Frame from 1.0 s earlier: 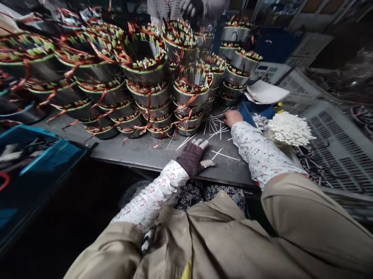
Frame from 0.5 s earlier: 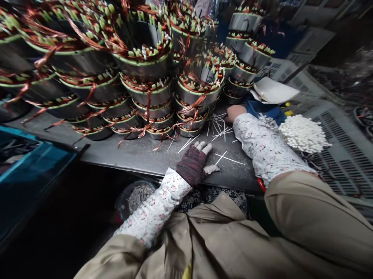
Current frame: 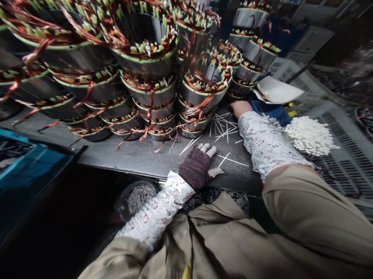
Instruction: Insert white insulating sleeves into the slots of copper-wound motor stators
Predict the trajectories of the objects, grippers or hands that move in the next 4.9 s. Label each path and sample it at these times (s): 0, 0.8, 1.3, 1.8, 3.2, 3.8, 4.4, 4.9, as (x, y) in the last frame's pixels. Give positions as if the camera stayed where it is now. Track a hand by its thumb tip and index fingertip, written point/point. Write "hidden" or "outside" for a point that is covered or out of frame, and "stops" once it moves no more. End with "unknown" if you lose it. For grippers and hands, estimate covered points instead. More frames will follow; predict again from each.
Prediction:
small bunch of thin white sleeves: (220, 133) (215, 136) (214, 145) hidden (222, 149) stops
left hand: (223, 172)/(215, 149) (220, 169)/(211, 147) (215, 164)/(205, 147) (215, 166)/(208, 147) stops
right hand: (235, 110)/(231, 108) (222, 125)/(214, 122) (219, 135)/(209, 133) unknown

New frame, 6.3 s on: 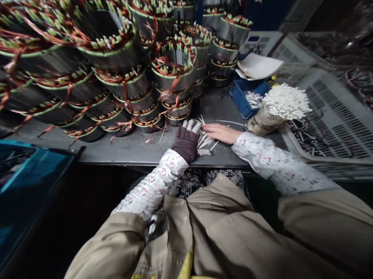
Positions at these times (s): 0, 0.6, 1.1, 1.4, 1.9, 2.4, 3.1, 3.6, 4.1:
small bunch of thin white sleeves: (205, 138) (205, 139) (199, 140) (209, 142) (203, 143) (202, 144) (205, 162) (97, 252) hidden
red-handled scissors: (271, 150) (271, 150) (271, 150) (271, 150) (271, 150) (271, 150) (271, 150) (264, 152) (259, 153)
left hand: (210, 152)/(198, 125) (203, 150)/(200, 118) (198, 157)/(190, 124) (197, 146)/(201, 139) (185, 135)/(181, 129) (226, 158)/(212, 129) (209, 163)/(210, 155) (105, 245)/(102, 248) (116, 216)/(91, 213)
right hand: (206, 135)/(199, 127) (214, 143)/(203, 130) (202, 148)/(194, 128) (216, 145)/(209, 136) (219, 129)/(212, 128) (243, 140)/(236, 134) (242, 149)/(238, 145) unknown

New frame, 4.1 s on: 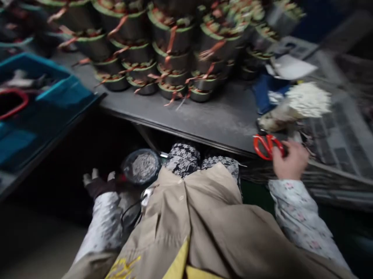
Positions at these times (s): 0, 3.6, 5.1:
dark work glove with red cuff: (13, 98) (13, 98) (148, 107)
right hand: (272, 149)/(273, 146) (37, 0)/(50, 3) (121, 66)/(137, 85)

